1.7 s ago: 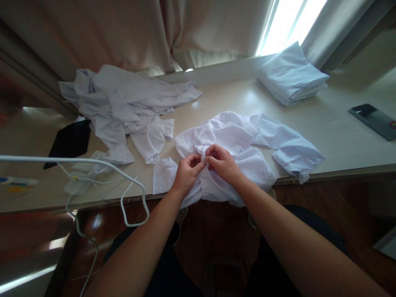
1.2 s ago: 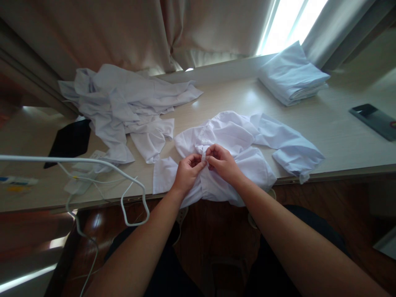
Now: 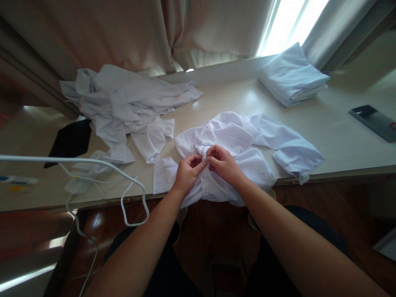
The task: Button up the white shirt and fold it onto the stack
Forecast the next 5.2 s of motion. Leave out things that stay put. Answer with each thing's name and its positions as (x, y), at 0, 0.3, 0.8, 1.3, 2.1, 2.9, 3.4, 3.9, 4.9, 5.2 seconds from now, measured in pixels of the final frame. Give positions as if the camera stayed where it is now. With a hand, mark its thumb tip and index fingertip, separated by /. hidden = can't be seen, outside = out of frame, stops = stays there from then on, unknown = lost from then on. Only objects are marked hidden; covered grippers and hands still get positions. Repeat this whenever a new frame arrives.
left hand: (208, 162)/(207, 161) (208, 162)/(207, 161) (207, 162)/(206, 160) (207, 162)/(205, 160) (205, 163)/(203, 162) (199, 160)/(199, 162) (199, 159)/(200, 162) stops
right hand: (208, 160)/(209, 157) (207, 159)/(209, 157) (207, 160)/(207, 157) (206, 159)/(207, 157) (206, 159)/(206, 158) stops

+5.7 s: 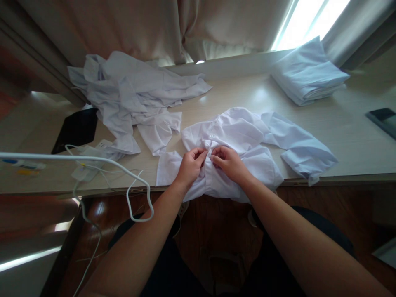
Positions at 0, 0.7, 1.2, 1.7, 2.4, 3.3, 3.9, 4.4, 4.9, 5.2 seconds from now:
white button-up shirt: (241, 142) (240, 143) (240, 142) (241, 142) (236, 150) (235, 149) (241, 147) stops
left hand: (209, 152)/(210, 154) (207, 152)/(208, 154) (207, 152)/(208, 154) (208, 152)/(207, 155) (202, 171)/(203, 168) (207, 152)/(204, 156) (218, 160)/(211, 151) (213, 157)/(211, 153) (210, 154)/(208, 151) (210, 154)/(207, 151)
right hand: (212, 158)/(212, 158) (212, 156)/(213, 157) (214, 157)/(216, 159) (216, 158)/(217, 160) (225, 144)/(229, 147) (222, 140)/(225, 140) (213, 164)/(216, 167) (211, 167)/(216, 165) stops

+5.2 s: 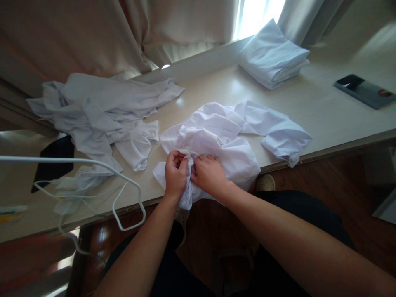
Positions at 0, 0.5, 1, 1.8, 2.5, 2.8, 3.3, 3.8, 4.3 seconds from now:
right hand: (195, 171)/(197, 167) (199, 155)/(203, 159) (188, 163)/(189, 164) (190, 165)/(189, 165) (189, 165)/(189, 163) (190, 165)/(190, 163) (192, 164)/(192, 162) stops

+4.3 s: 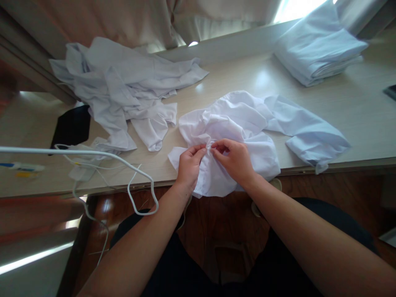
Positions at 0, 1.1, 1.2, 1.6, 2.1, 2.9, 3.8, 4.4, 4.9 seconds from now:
right hand: (215, 150)/(212, 148) (213, 150)/(211, 148) (213, 150)/(211, 148) (213, 151)/(211, 148) (214, 151)/(211, 149) (213, 151)/(211, 148) (210, 150)/(208, 147) (208, 151)/(207, 148) (208, 154)/(208, 151)

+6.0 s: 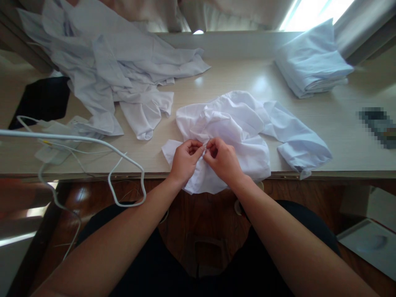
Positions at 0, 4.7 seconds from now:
white button-up shirt: (236, 134) (242, 156)
left hand: (207, 148)/(204, 147) (206, 170)/(200, 165)
right hand: (207, 152)/(206, 149) (311, 159)/(319, 158)

